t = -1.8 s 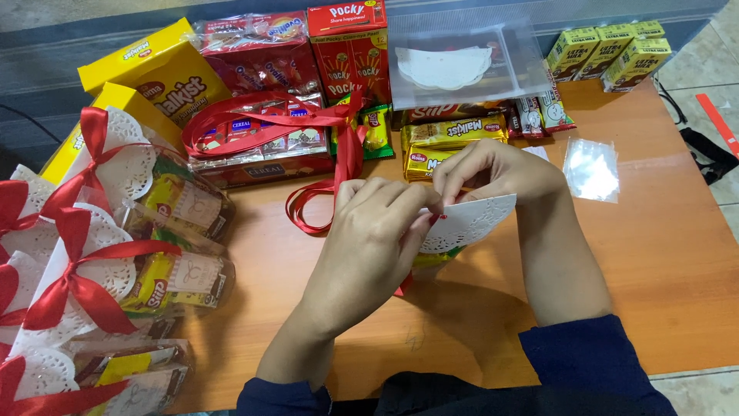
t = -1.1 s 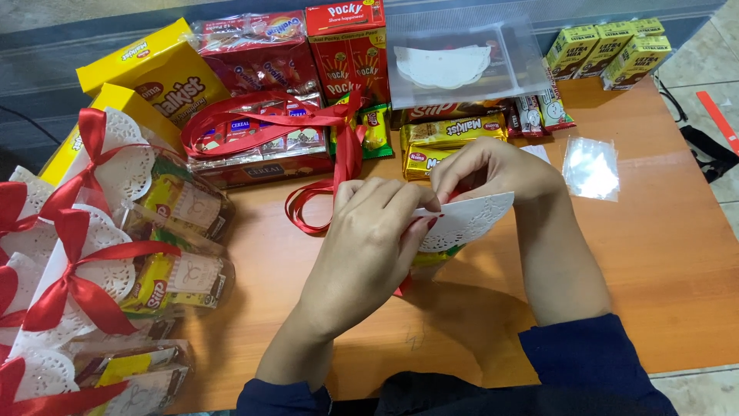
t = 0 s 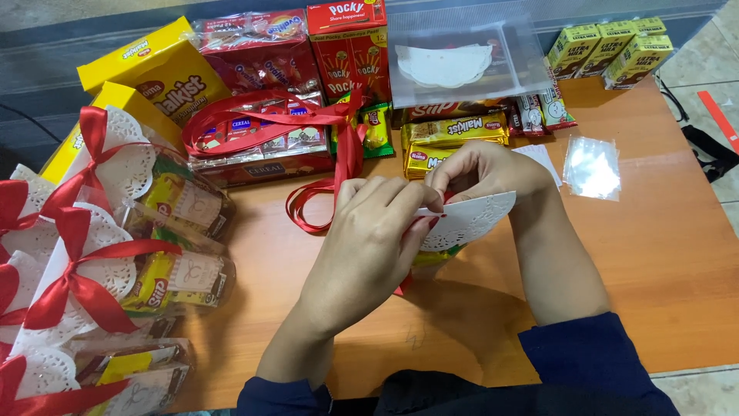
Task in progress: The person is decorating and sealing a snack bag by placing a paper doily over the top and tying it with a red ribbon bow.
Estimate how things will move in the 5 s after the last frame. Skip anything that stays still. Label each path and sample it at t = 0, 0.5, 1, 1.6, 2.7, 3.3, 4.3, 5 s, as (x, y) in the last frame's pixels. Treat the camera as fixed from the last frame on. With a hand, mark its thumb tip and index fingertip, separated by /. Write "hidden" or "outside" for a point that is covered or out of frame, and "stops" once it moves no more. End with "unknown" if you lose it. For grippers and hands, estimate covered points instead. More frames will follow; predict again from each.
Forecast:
red satin ribbon piece: (446, 201) (475, 184) (446, 192) (439, 190) (451, 193) (446, 207) (448, 206) (441, 217)
left hand: (425, 216)/(432, 212) (435, 205)/(440, 176) (441, 197)/(438, 187) (426, 194)/(426, 190) (427, 205)/(425, 204) (428, 206)/(425, 206) (438, 210)/(437, 215) (435, 242)/(431, 229)
right hand: (447, 210)/(436, 212) (455, 161)/(453, 155) (456, 185)/(449, 185) (448, 186)/(453, 179) (450, 192)/(442, 195) (449, 199)/(443, 208) (448, 200)/(436, 205) (453, 219)/(439, 191)

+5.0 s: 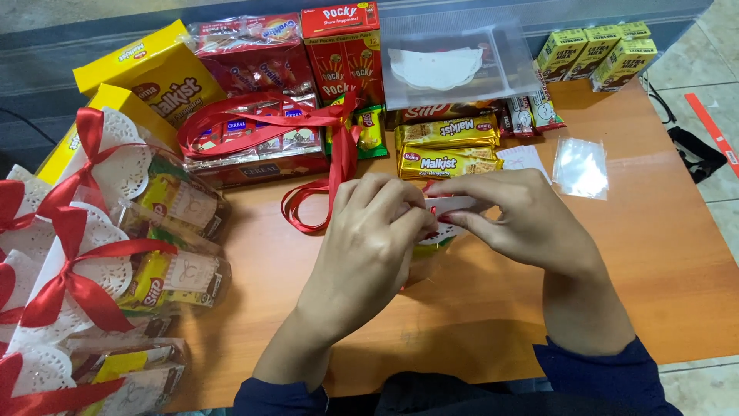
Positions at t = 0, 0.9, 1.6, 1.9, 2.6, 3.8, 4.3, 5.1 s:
clear snack bag: (430, 250) (429, 205) (430, 205) (431, 205) (428, 207) (426, 206) (414, 211) (418, 217)
white paper doily: (446, 218) (436, 169) (436, 168) (437, 168) (439, 170) (442, 176) (426, 181) (420, 172)
red satin ribbon piece: (433, 214) (426, 206) (421, 198) (421, 196) (426, 225) (435, 224) (423, 224) (428, 219)
left hand: (427, 238)/(423, 226) (405, 264)/(404, 260) (395, 258)/(398, 261) (392, 254)/(389, 246) (400, 324)/(399, 326) (411, 160)/(416, 153) (395, 171)/(397, 166) (426, 185)/(413, 193)
right hand: (445, 216)/(431, 189) (465, 175)/(459, 143) (467, 174)/(462, 142) (467, 172)/(460, 141) (471, 176)/(459, 137) (464, 178)/(451, 154) (451, 181)/(441, 147) (448, 170)/(447, 149)

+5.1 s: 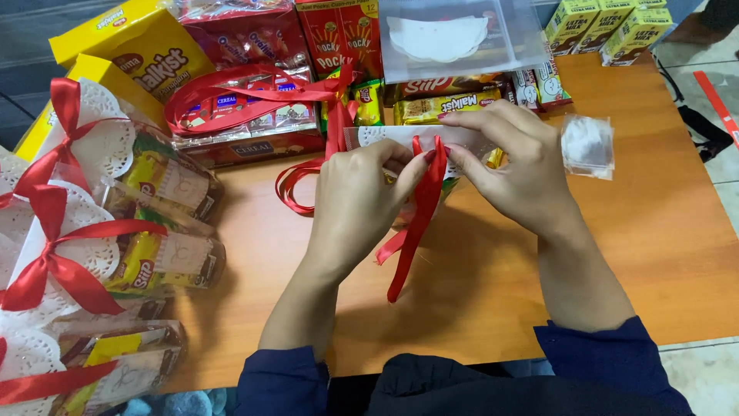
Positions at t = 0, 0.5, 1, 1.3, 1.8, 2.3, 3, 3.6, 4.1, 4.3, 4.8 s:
clear snack bag: (416, 194) (418, 194) (416, 193) (418, 192) (418, 188) (413, 190) (403, 183) (398, 181) (409, 191) (410, 191) (384, 174)
white paper doily: (418, 146) (424, 156) (422, 156) (423, 154) (421, 151) (420, 155) (410, 149) (403, 148) (430, 149) (434, 147) (392, 87)
red satin ribbon piece: (426, 196) (432, 206) (434, 204) (434, 204) (425, 198) (371, 181) (401, 205) (389, 210) (445, 210) (437, 205) (431, 189)
left hand: (424, 159)/(411, 169) (406, 165)/(404, 175) (391, 172)/(382, 188) (401, 173)/(400, 176) (423, 200)/(403, 217) (335, 204)/(329, 223) (359, 247)/(348, 262) (303, 237)/(316, 250) (413, 314)/(420, 290) (389, 159)/(405, 101) (384, 118)/(393, 102)
right hand: (449, 143)/(447, 120) (447, 143)/(441, 122) (450, 140)/(441, 122) (447, 141)/(442, 122) (447, 140)/(444, 121) (443, 142)/(444, 116) (437, 153)/(435, 154) (454, 150)/(437, 146) (441, 266)/(438, 243) (436, 263)/(427, 244) (458, 251)/(439, 235)

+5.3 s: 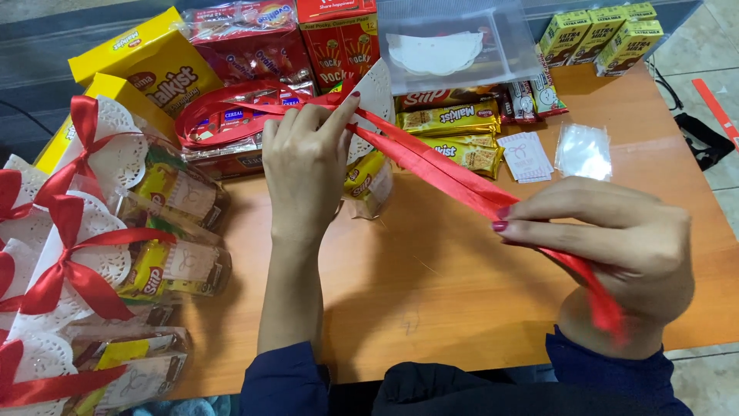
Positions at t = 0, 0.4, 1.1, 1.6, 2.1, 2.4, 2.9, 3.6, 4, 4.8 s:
clear snack bag: (367, 177) (368, 176) (364, 178) (366, 177) (378, 188) (388, 193) (420, 222) (421, 228) (408, 236) (412, 233)
white paper doily: (365, 116) (367, 113) (366, 113) (369, 115) (400, 134) (425, 151) (430, 189) (428, 192) (433, 180) (422, 185)
red satin ribbon piece: (448, 176) (452, 184) (447, 186) (448, 197) (450, 246) (423, 239) (429, 203) (435, 213) (435, 228) (429, 224)
left hand: (343, 122)/(353, 96) (342, 121)/(355, 98) (344, 118)/(345, 96) (346, 126)/(345, 108) (371, 140)/(378, 122) (396, 155)/(401, 149) (413, 176)/(420, 176) (409, 181)/(409, 182) (422, 206)/(409, 216) (405, 206)/(412, 157)
right hand: (533, 225)/(507, 233) (545, 244)/(513, 245) (536, 248)/(508, 245) (556, 285)/(521, 268) (557, 389)/(522, 368) (524, 409)/(479, 409) (466, 186)/(432, 183) (454, 190)/(443, 190) (442, 197)/(434, 187) (428, 198)/(428, 202)

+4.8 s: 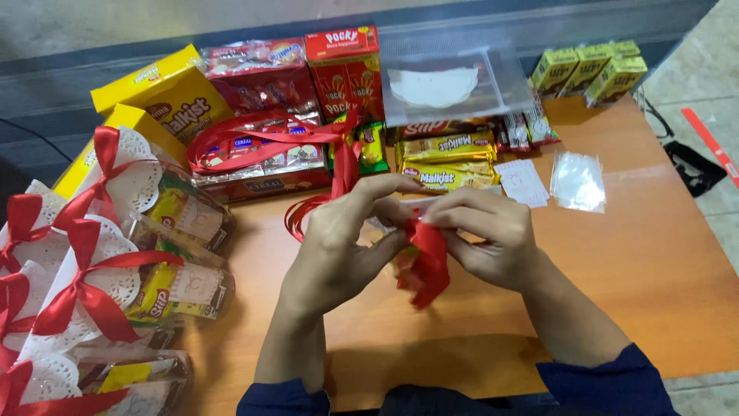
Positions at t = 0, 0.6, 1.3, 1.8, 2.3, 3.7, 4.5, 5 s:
clear snack bag: (412, 257) (418, 250) (411, 258) (419, 258) (407, 253) (408, 241) stops
white paper doily: (421, 211) (412, 218) (435, 200) (420, 210) (404, 220) (413, 215) stops
red satin ribbon piece: (428, 248) (428, 241) (430, 244) (440, 233) (426, 238) (420, 211) (417, 205) (415, 201)
left hand: (405, 231)/(411, 187) (403, 291)/(406, 285) (418, 228)/(429, 208) (427, 203)/(430, 191) (421, 236)/(436, 209) (384, 216)/(372, 215) (359, 214)/(353, 216) (350, 211)/(345, 211)
right hand: (427, 223)/(427, 227) (436, 229)/(440, 225) (433, 242)/(440, 236) (446, 223)/(436, 215) (436, 222)/(431, 215) (449, 213)/(444, 220) (467, 188)/(459, 194) (461, 186)/(460, 188)

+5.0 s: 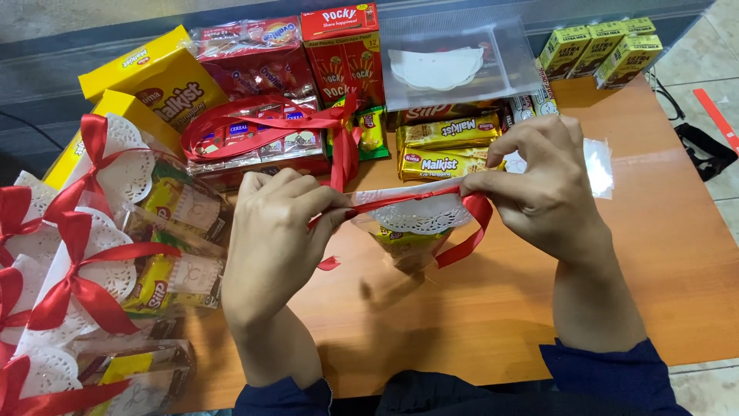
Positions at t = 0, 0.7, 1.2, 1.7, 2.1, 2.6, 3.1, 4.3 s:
clear snack bag: (411, 239) (417, 241) (425, 241) (418, 240) (416, 240) (416, 241) (419, 241) (427, 245)
white paper doily: (416, 209) (424, 205) (426, 207) (430, 208) (430, 210) (431, 210) (431, 210) (435, 216)
red satin ribbon piece: (416, 196) (422, 189) (424, 194) (423, 197) (420, 197) (425, 199) (428, 205) (438, 199)
left hand: (347, 207)/(343, 207) (406, 199)/(385, 200) (407, 233)/(396, 224) (392, 220)/(401, 208) (395, 217)/(393, 208) (390, 227)/(388, 222) (399, 236)/(407, 230) (421, 217)/(430, 195)
right hand: (464, 180)/(462, 182) (437, 203)/(458, 183) (451, 214)/(463, 215) (457, 191)/(451, 188) (465, 180)/(454, 188) (465, 222)/(459, 209) (471, 242)/(465, 236) (457, 201)/(450, 191)

